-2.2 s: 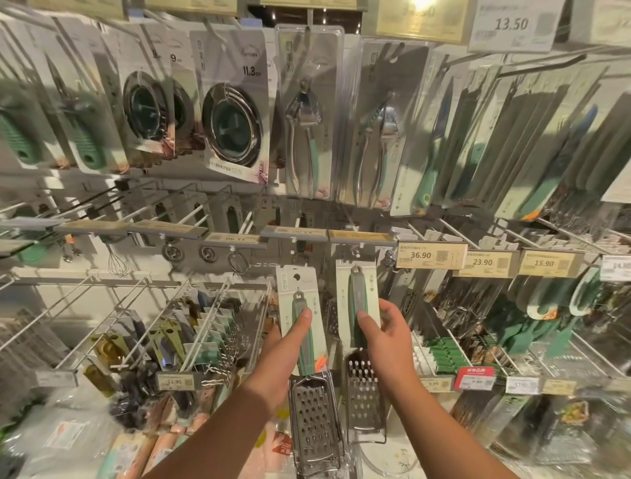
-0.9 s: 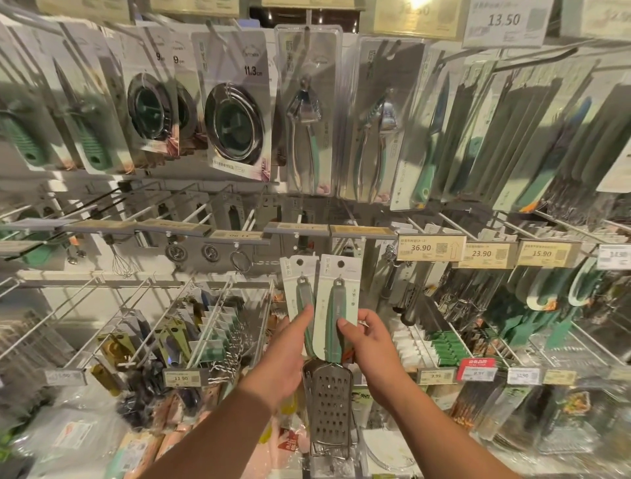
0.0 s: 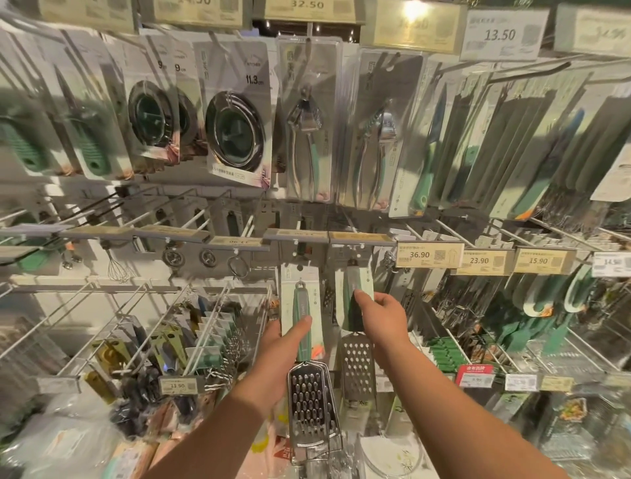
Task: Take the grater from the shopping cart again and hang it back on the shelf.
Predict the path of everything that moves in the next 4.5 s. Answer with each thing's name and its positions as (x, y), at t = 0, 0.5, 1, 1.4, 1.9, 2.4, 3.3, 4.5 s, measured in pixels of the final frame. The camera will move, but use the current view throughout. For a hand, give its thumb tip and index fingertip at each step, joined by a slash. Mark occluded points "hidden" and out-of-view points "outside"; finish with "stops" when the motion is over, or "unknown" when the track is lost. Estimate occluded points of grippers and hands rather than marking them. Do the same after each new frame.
green-handled metal grater on card: (356, 336) (343, 295) hidden hidden hidden hidden hidden hidden
green-handled metal grater on card: (307, 361) (310, 363) (326, 366) (336, 367) (362, 350) (343, 302) hidden hidden
green-handled metal grater on card: hidden hidden (304, 356) (306, 365) (310, 362) (306, 360) (343, 355) (344, 287)
left hand: (314, 311)/(304, 312) (324, 322)/(313, 314) (322, 319)/(323, 318) (327, 320)/(323, 317) (315, 306)/(303, 306) (303, 311)/(303, 307) (328, 314)/(333, 319) (331, 313)/(332, 313)
right hand: (358, 286)/(362, 291) (327, 317)/(324, 326) (340, 318)/(341, 332) (339, 315)/(333, 320) (359, 291)/(365, 284) (346, 300)/(355, 300) (344, 312)/(340, 312) (362, 320)/(370, 332)

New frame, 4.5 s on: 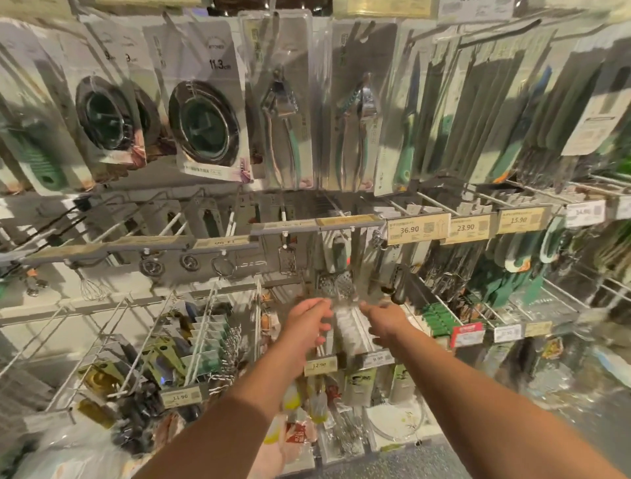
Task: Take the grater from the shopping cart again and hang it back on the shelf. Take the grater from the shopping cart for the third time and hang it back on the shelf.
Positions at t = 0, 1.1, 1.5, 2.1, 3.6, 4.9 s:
left hand: (328, 300)/(329, 299) outside outside outside outside outside
right hand: (358, 301)/(366, 311) outside outside outside outside outside

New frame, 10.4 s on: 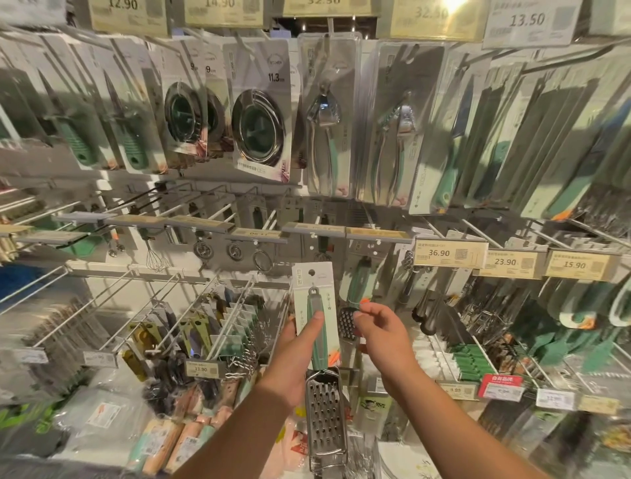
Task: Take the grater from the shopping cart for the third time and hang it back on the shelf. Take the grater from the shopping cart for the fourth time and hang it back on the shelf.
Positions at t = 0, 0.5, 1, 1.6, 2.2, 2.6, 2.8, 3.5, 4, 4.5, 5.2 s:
green-handled metal grater on card: (320, 367) (326, 374) (353, 369) (372, 346) (363, 304) (363, 304) (363, 304) hidden hidden hidden hidden
green-handled metal grater on card: hidden (310, 357) (321, 358) (316, 349) (315, 348) (323, 352) (329, 358) (358, 338) (362, 324) (367, 294) (367, 294)
left hand: (324, 313)/(321, 310) (325, 307)/(316, 312) (318, 306)/(318, 309) (309, 303)/(301, 300) (309, 301)/(301, 298) (321, 314)/(324, 313) (326, 317)/(331, 317) (344, 314)/(343, 311) (342, 315)/(341, 306) (326, 313)/(325, 306) (475, 408)/(469, 409)
right hand: (356, 311)/(357, 307) (332, 327)/(332, 333) (360, 321)/(356, 317) (377, 291)/(382, 285) (364, 298)/(384, 296) (349, 309)/(348, 320) (343, 306)/(341, 324) (362, 312)/(367, 303) (369, 283)/(370, 286) (368, 286)/(380, 300) (528, 442)/(520, 461)

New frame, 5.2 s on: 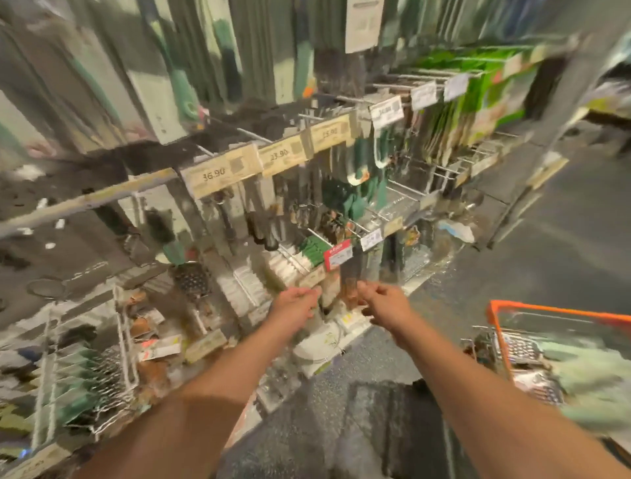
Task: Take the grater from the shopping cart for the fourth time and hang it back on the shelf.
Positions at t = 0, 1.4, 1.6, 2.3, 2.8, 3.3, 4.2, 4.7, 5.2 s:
green-handled metal grater on card: hidden (589, 414) (585, 415) (571, 408) (569, 388) (599, 380) outside (495, 282) (288, 319)
bunch of green-handled metal graters: hidden (556, 360) (552, 358) (558, 373) (559, 361) (583, 349) (613, 334) (456, 272) (244, 333)
left hand: (319, 287)/(317, 291) (556, 349)/(546, 341) (572, 353)/(560, 345) (600, 378)/(572, 366) (617, 363)/(571, 367) outside/(613, 356) outside/(629, 315) (479, 231)/(443, 236) (237, 283)/(212, 299)
right hand: (358, 285)/(360, 300) (598, 403)/(597, 422) (607, 404)/(612, 428) (604, 394)/(610, 432) (608, 374)/(608, 411) (629, 372)/(611, 371) outside (482, 243)/(479, 252) (249, 275)/(269, 276)

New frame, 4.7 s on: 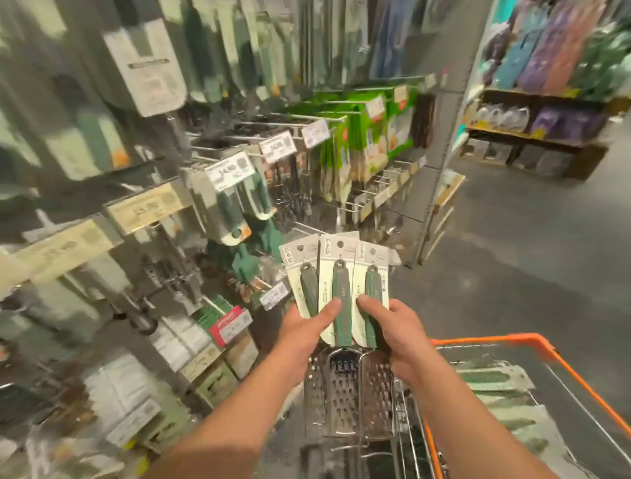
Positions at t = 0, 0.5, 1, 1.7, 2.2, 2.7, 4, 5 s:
green-handled metal grater on card: (374, 346) outside outside outside outside outside outside hidden
bunch of green-handled metal graters: (330, 344) outside outside outside outside outside outside outside
left hand: (345, 292)/(322, 295) outside outside outside outside outside outside outside
right hand: (355, 302)/(358, 308) outside/(81, 407) outside outside outside outside outside outside

